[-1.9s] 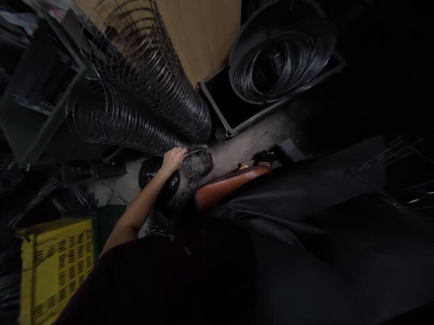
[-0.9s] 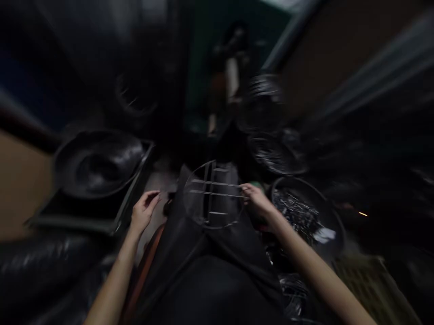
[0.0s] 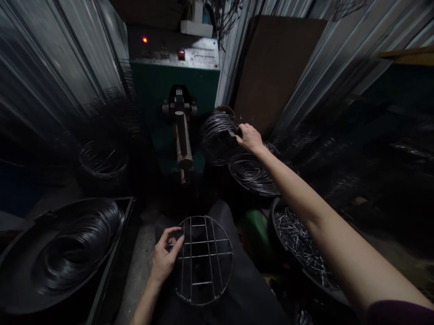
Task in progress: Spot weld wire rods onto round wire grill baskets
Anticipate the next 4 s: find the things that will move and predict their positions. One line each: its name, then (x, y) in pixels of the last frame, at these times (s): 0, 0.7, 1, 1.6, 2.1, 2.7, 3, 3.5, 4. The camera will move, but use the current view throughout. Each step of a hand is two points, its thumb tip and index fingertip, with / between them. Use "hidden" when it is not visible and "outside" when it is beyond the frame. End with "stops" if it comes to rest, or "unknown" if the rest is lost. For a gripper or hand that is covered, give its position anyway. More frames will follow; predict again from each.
round wire grill basket: (203, 260) (199, 260) (203, 253) (204, 255) stops
thin steel wire ring: hidden (222, 227) (204, 251) (204, 255) (204, 251) (206, 256) (208, 257) (208, 251) (207, 255)
left hand: (183, 236)/(180, 230) (161, 233)/(174, 217) (169, 236)/(173, 225) (180, 244)/(177, 231) (178, 257)/(174, 233) (179, 266)/(174, 240) (179, 268)/(176, 240) (180, 262)/(175, 239) (176, 252)/(174, 238)
right hand: (237, 136)/(237, 132) (240, 196)/(240, 194) (225, 227)/(221, 222) (229, 240)/(225, 230) (234, 257)/(233, 234) (236, 265)/(237, 239) (234, 280)/(243, 252) (228, 286)/(243, 254) (239, 257)/(237, 242)

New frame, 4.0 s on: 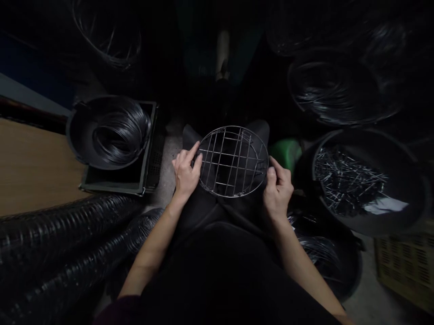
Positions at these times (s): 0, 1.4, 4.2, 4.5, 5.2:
left hand: (201, 153)/(198, 142) (203, 167)/(198, 145) unknown
right hand: (269, 169)/(269, 157) (238, 192)/(273, 167) unknown

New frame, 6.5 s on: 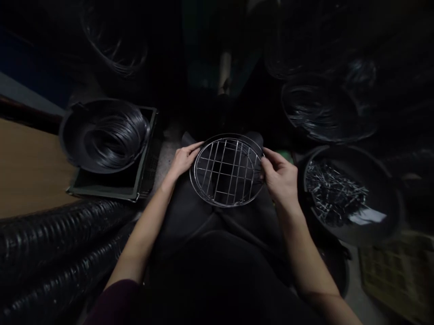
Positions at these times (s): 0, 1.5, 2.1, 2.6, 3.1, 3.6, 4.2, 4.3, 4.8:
left hand: (199, 149)/(204, 143) (215, 146)/(219, 141) (216, 149)/(218, 145) (204, 138)/(210, 134) (205, 150)/(208, 140) (217, 148)/(220, 137) (215, 146)/(223, 137) (216, 147)/(223, 140) (216, 147)/(219, 141)
right hand: (261, 156)/(261, 148) (258, 182)/(255, 176) (232, 207)/(252, 190) (249, 200)/(253, 190) (263, 180)/(263, 171) (263, 182)/(263, 172) (257, 179)/(260, 167) (257, 181)/(260, 168) (252, 197)/(255, 185)

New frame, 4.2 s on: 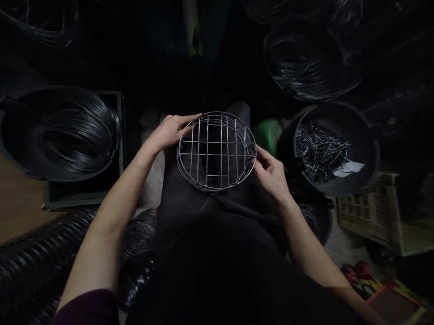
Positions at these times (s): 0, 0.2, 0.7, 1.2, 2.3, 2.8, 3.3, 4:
round wire grill basket: (216, 151) (217, 150) (219, 152) (221, 149) hidden hidden (223, 146) (218, 130)
short wire rod: hidden hidden hidden hidden hidden hidden (262, 160) (216, 134)
left hand: (197, 128)/(203, 116) (197, 129)/(204, 119) (198, 129)/(200, 120) (203, 125)/(207, 118) (220, 170)/(218, 134) unknown
right hand: (248, 157)/(249, 143) (249, 159)/(249, 144) (245, 176)/(246, 163) (218, 188)/(249, 165) unknown

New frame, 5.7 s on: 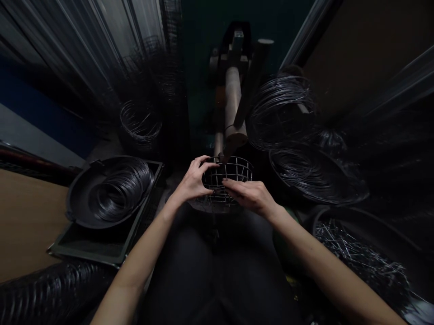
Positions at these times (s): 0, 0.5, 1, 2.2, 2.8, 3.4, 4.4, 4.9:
round wire grill basket: (225, 182) (221, 183) (220, 174) (223, 191) (222, 185) (220, 183) (218, 166) (217, 156)
short wire rod: hidden hidden hidden (223, 188) (224, 177) (226, 172) hidden hidden
left hand: (216, 190)/(217, 166) (217, 187)/(216, 162) (217, 171)/(215, 149) (218, 205)/(215, 181) (219, 194)/(216, 170) (219, 187)/(215, 164) (202, 185)/(188, 155) (205, 184)/(194, 151)
right hand: (228, 190)/(221, 184) (235, 183)/(239, 182) (230, 163)/(237, 166) (227, 202)/(222, 194) (230, 192)/(221, 185) (234, 182)/(233, 182) unknown

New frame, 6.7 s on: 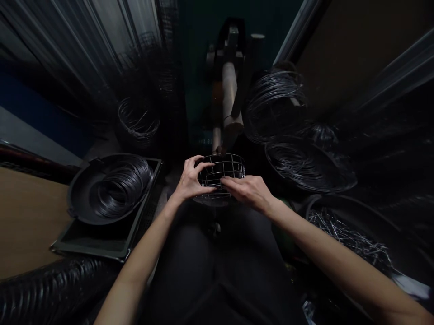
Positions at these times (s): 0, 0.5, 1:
short wire rod: (222, 174) (222, 167) (223, 160)
left hand: (214, 188)/(212, 165) (214, 181)/(213, 159) (216, 173)/(212, 152)
right hand: (228, 185)/(222, 184) (228, 178)/(220, 175) (232, 168)/(238, 168)

